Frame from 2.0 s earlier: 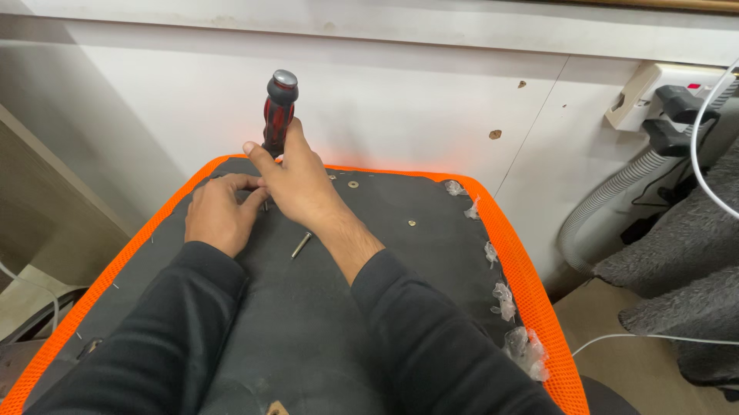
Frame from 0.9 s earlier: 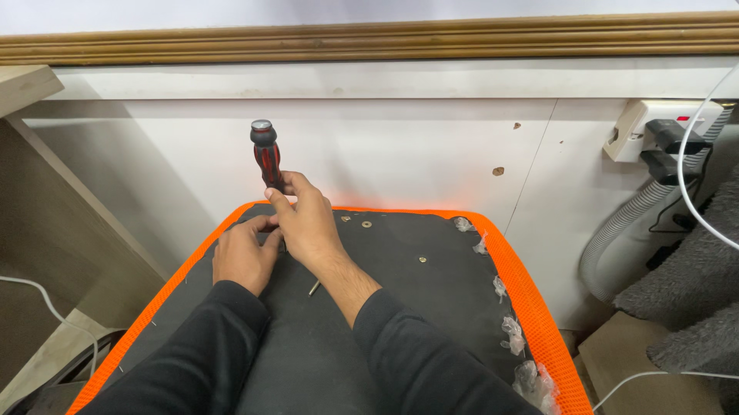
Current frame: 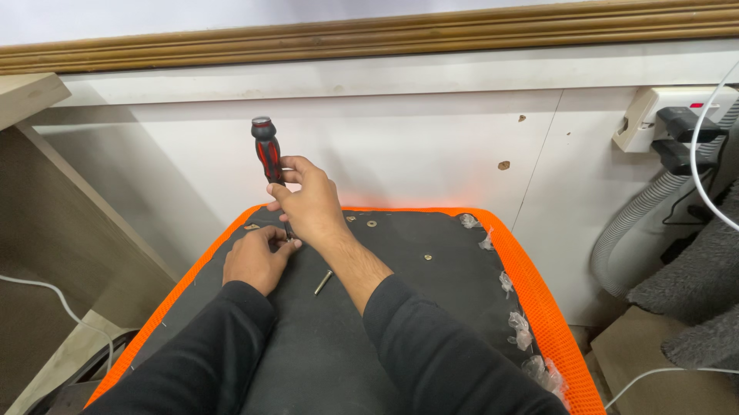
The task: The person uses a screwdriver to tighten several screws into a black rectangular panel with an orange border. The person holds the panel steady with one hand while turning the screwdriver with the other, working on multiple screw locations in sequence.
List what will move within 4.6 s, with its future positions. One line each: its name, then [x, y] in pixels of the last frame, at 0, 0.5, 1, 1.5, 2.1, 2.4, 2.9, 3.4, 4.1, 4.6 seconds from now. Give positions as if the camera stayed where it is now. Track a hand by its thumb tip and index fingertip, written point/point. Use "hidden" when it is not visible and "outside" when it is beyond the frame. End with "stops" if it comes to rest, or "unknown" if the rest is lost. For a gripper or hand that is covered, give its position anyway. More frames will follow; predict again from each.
right hand: [272, 184]/[279, 160] [258, 193]/[275, 128] [269, 190]/[284, 129] [269, 181]/[289, 158] [272, 186]/[280, 166] [271, 183]/[286, 170] [274, 185]/[288, 165] [273, 182]/[293, 156] [283, 179]/[298, 145] [278, 185]/[294, 150]

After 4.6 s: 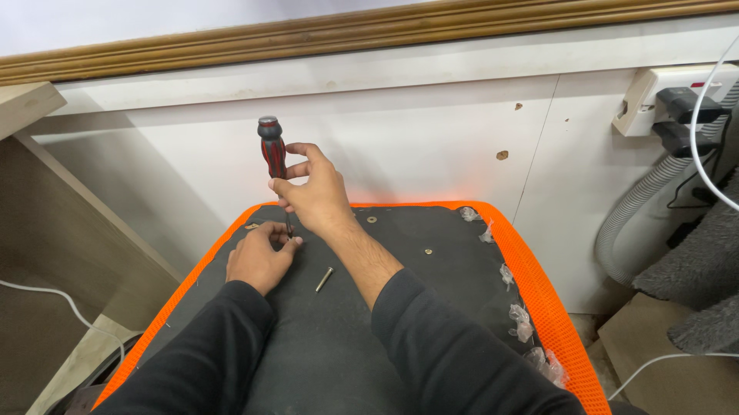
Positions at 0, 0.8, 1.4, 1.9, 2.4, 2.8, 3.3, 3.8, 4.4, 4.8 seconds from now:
right hand: [275, 183]/[289, 148] [279, 177]/[299, 138] [274, 180]/[300, 136] [277, 179]/[303, 131] [276, 181]/[288, 147] [282, 180]/[297, 145] [285, 180]/[291, 157] [276, 185]/[285, 156] [283, 182]/[281, 117] [286, 173]/[288, 113]

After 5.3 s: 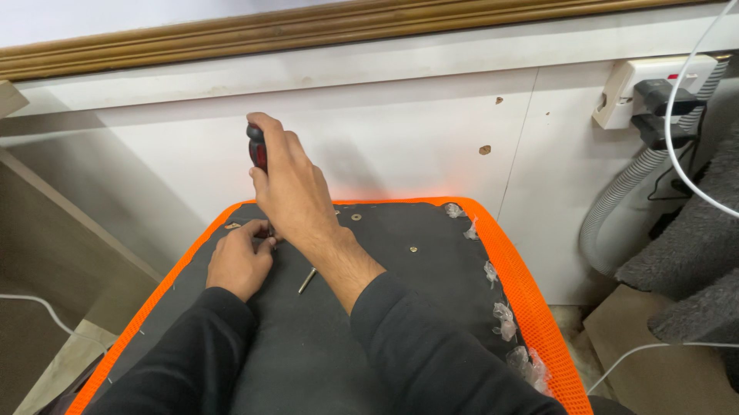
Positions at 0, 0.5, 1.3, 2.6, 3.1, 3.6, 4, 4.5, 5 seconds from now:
right hand: [254, 171]/[255, 118] [251, 169]/[253, 115] [245, 171]/[251, 114] [241, 185]/[258, 160] [251, 177]/[256, 159] [249, 179]/[262, 154] [247, 176]/[257, 150] [247, 174]/[264, 147] [249, 176]/[271, 138]

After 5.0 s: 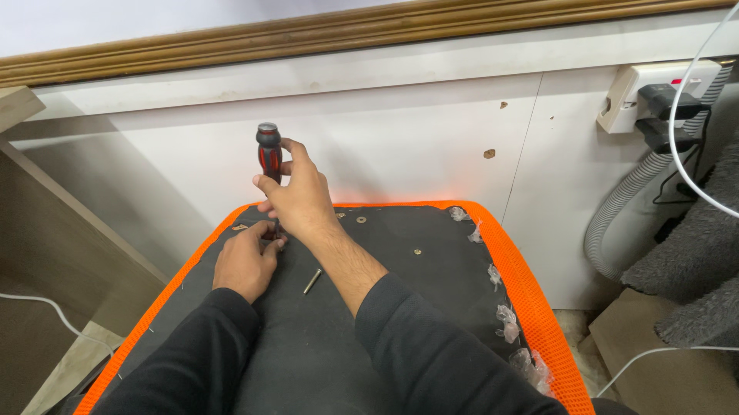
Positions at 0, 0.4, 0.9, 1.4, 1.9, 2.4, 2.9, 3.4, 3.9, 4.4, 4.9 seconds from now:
red and black screwdriver: [271, 171] [279, 174] [277, 171] [263, 171] [263, 175] [273, 174] [266, 170] [263, 171] [265, 172] [265, 171] [256, 173]
right hand: [260, 179]/[282, 142] [260, 179]/[292, 137] [267, 179]/[286, 138] [263, 184]/[280, 145] [254, 186]/[267, 160] [259, 183]/[275, 164] [265, 178]/[274, 159] [260, 181]/[270, 162] [261, 183]/[273, 162] [263, 183]/[273, 161] [257, 184]/[265, 165]

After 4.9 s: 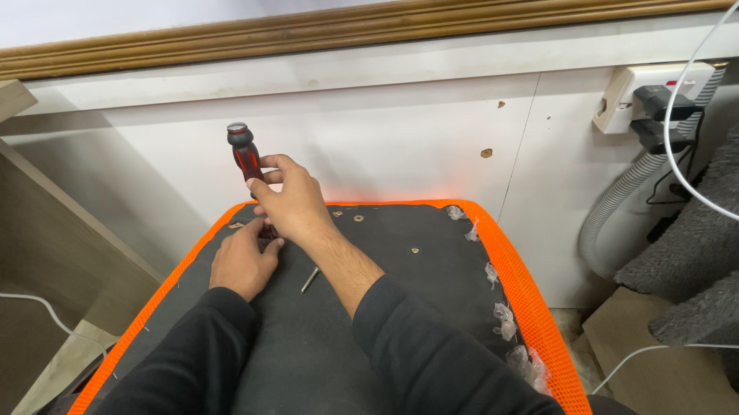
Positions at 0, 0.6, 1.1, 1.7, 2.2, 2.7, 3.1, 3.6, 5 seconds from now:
left hand: [278, 243]/[274, 236] [275, 242]/[272, 233] [274, 246]/[274, 230] [276, 230]/[268, 223] stops

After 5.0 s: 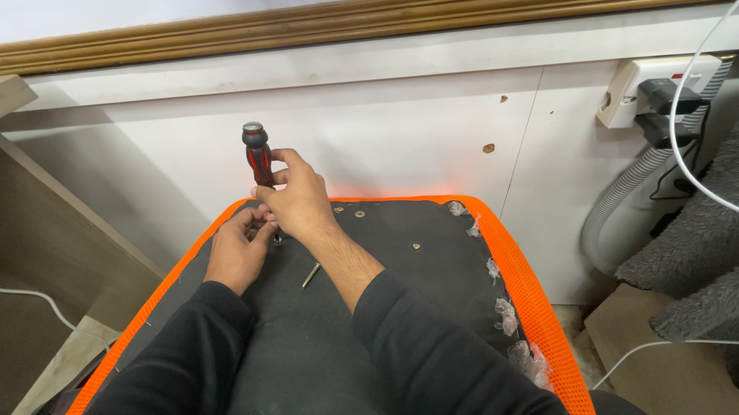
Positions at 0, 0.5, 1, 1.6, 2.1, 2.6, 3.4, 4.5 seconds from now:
right hand: [258, 191]/[269, 156] [259, 190]/[275, 151] [263, 187]/[279, 147] [264, 188]/[287, 143] [266, 187]/[281, 142] stops

